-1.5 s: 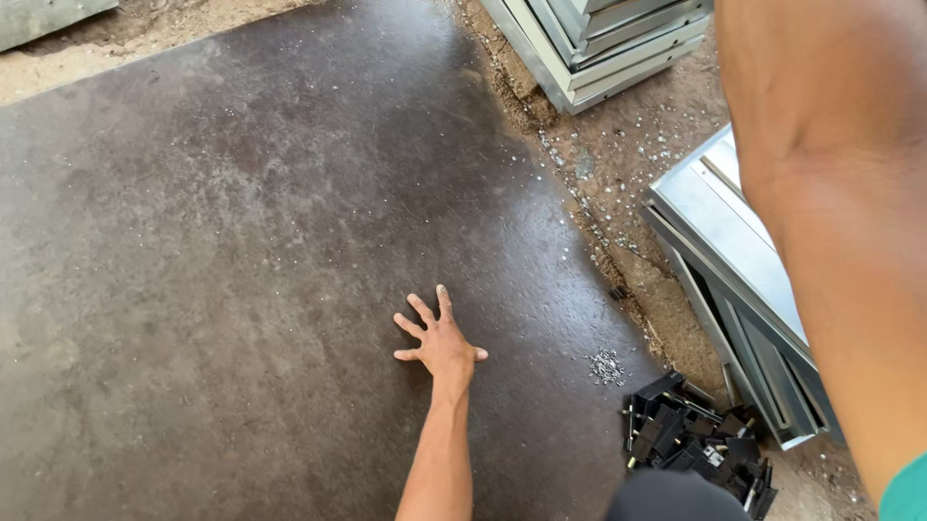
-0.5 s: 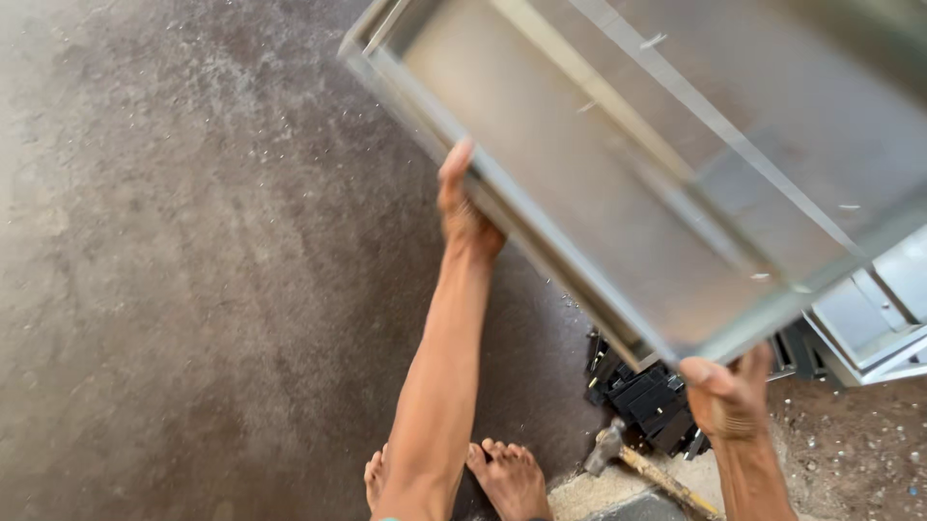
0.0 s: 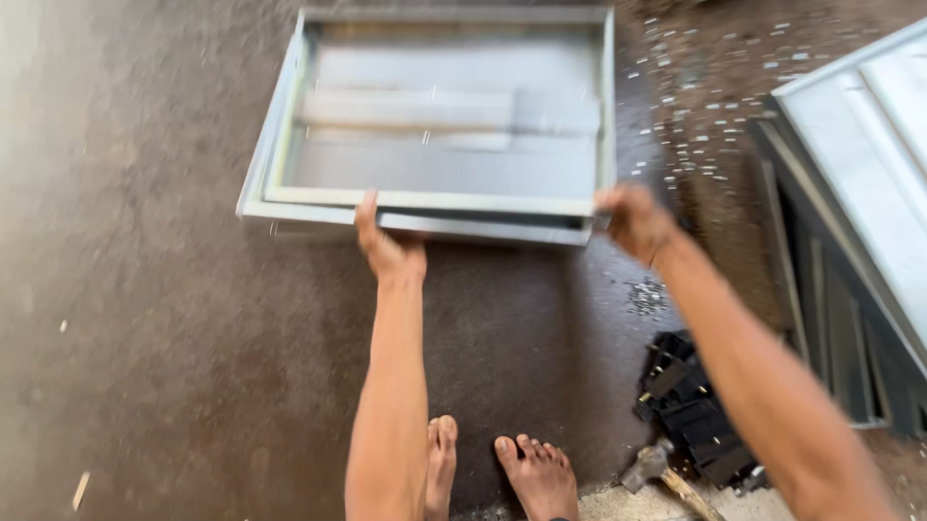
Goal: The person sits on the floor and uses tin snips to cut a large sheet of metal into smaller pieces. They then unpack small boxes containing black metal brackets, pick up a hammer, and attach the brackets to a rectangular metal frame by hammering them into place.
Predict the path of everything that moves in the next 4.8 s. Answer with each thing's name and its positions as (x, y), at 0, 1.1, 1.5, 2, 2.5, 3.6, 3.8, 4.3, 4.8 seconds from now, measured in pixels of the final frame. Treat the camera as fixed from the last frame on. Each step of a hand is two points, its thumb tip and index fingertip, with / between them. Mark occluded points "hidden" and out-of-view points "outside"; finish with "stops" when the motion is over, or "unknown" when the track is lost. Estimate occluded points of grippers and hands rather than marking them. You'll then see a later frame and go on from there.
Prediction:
shallow galvanized metal tray: (420, 181) (447, 318) (440, 447) (440, 447) (441, 298) (388, 312) stops
shallow galvanized metal tray: (446, 110) (445, 131) (445, 131) (445, 131) (445, 131) (445, 131) (445, 131) hidden hidden
black latch bracket with brass pin: hidden hidden hidden hidden hidden hidden (494, 287) (467, 296) (481, 357)
left hand: (368, 191)/(380, 186) (423, 400)/(408, 386) outside outside (548, 374)/(524, 352) (529, 304)/(549, 273) (541, 349)/(537, 316) (479, 333)/(464, 311) (464, 379)/(464, 355)
right hand: (602, 192)/(590, 187) (525, 372)/(501, 368) (474, 432)/(469, 419) (485, 470)/(477, 456) (718, 365)/(694, 338) (779, 352)/(791, 345) (746, 364)/(756, 351) (674, 362)/(691, 369) (650, 315)/(654, 299)

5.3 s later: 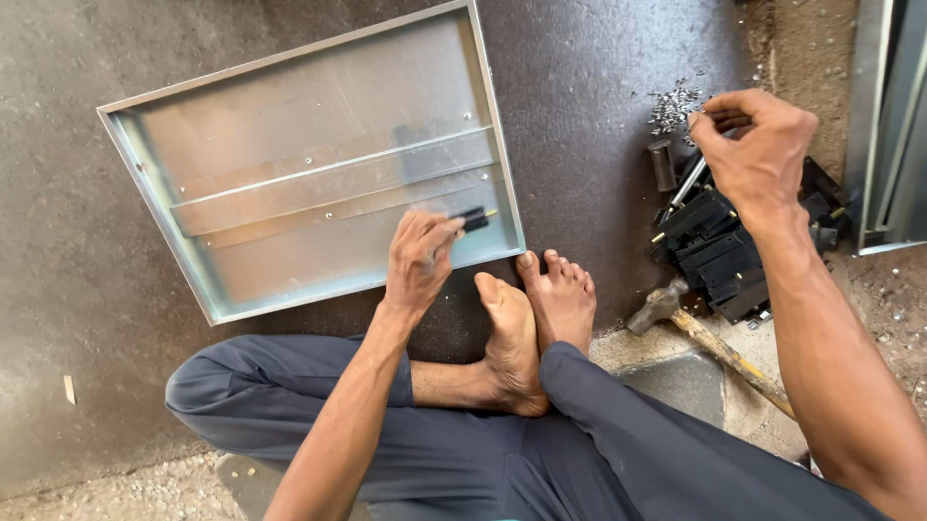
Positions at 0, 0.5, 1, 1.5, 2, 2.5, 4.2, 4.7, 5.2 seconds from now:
wooden-handled hammer: (707, 340) (707, 340) (707, 340) (707, 340) (689, 335) (600, 129) (891, 125) (636, 124) (613, 84)
black latch bracket with brass pin: (471, 220) (471, 67) (475, 63) (524, 50) (522, 58) (501, 50) (505, 61) stops
thin steel punch: (687, 182) (687, 182) (687, 182) (687, 182) (687, 182) (687, 182) (570, 55) (503, 35) (516, 48)
left hand: (447, 224)/(455, 211) (449, 87)/(457, 67) (464, 88)/(455, 65) (496, 70)/(486, 64) (506, 83)/(488, 60) (498, 73)/(484, 60) (579, 76)/(596, 60) (503, 44)/(511, 9) (508, 51)/(520, 21)
right hand: (705, 109)/(708, 102) (537, 59)/(534, 51) (495, 93)/(512, 94) (654, 223)/(666, 219) (698, 347)/(718, 336) (599, 185)/(610, 202) (825, 206)/(791, 200) (644, 188)/(637, 209) (635, 161)/(652, 190)

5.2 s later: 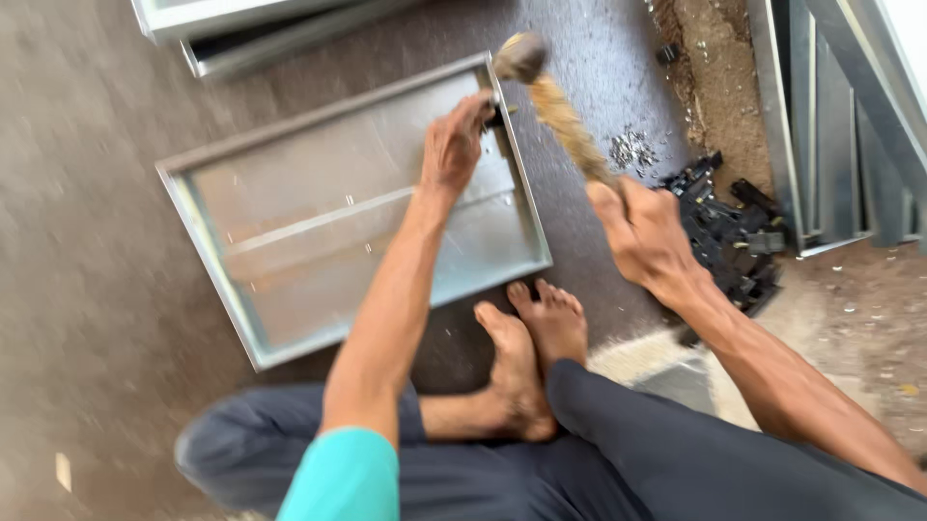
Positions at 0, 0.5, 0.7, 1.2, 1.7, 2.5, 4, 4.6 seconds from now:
shallow galvanized metal tray: (362, 214) (362, 214) (362, 214) (362, 214) (362, 214) (362, 214) (359, 220) (366, 236)
wooden-handled hammer: (568, 130) (730, 127) (748, 116) (589, 174) (772, 124) (603, 184) (617, 204) (619, 253)
thin steel punch: (487, 107) (591, 242) (663, 337) stops
short dark steel cylinder: (616, 197) (616, 197) (629, 179) (476, 86) (483, 96) (463, 70) hidden (600, 180)
left hand: (476, 110)/(485, 86) (583, 195)/(609, 174) (606, 187)/(627, 163) (480, 96)/(479, 68) (478, 106)/(484, 82) (473, 88)/(473, 64) (454, 299)/(429, 297) (472, 300)/(447, 306)
right hand: (596, 188)/(614, 213) (727, 196)/(713, 235) (741, 194)/(723, 225) (617, 237)/(607, 238) (684, 200)/(665, 216) (611, 242)/(613, 265) (585, 175)/(589, 160) (606, 243)/(616, 211)

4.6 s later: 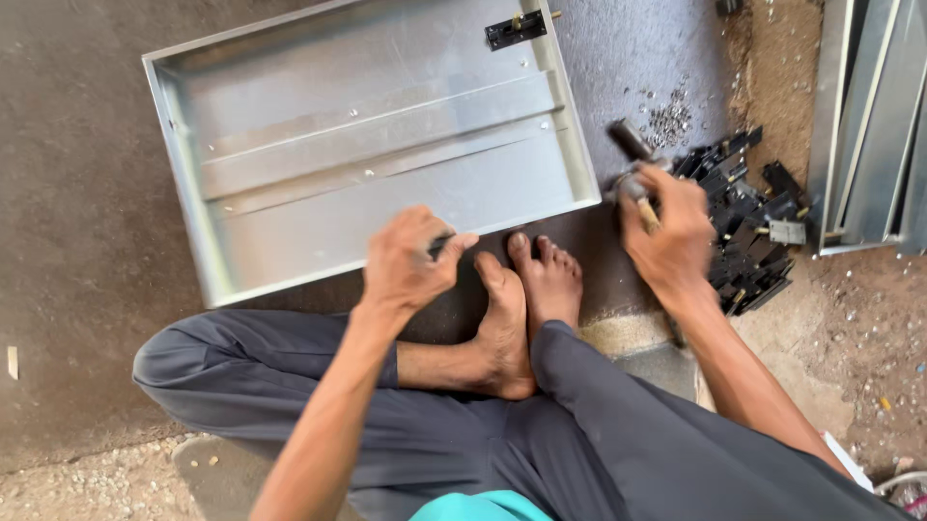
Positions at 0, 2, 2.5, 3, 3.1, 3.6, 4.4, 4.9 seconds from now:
shallow galvanized metal tray: (369, 142) hidden hidden (367, 116) (379, 134) (375, 124) (309, 104) (300, 78)
wooden-handled hammer: (643, 207) (633, 106) (684, 107) (557, 128) (597, 164) (642, 87) (652, 98) (652, 98)
black latch bracket with brass pin: (516, 30) hidden hidden (515, 32) (514, 52) (189, 194) stops
right hand: (627, 200)/(647, 165) (593, 168)/(593, 194) (591, 160)/(586, 190) (580, 182)/(580, 190) (604, 200)/(601, 220) (678, 177)/(694, 166) (539, 190)/(523, 174) (771, 152)/(759, 138)

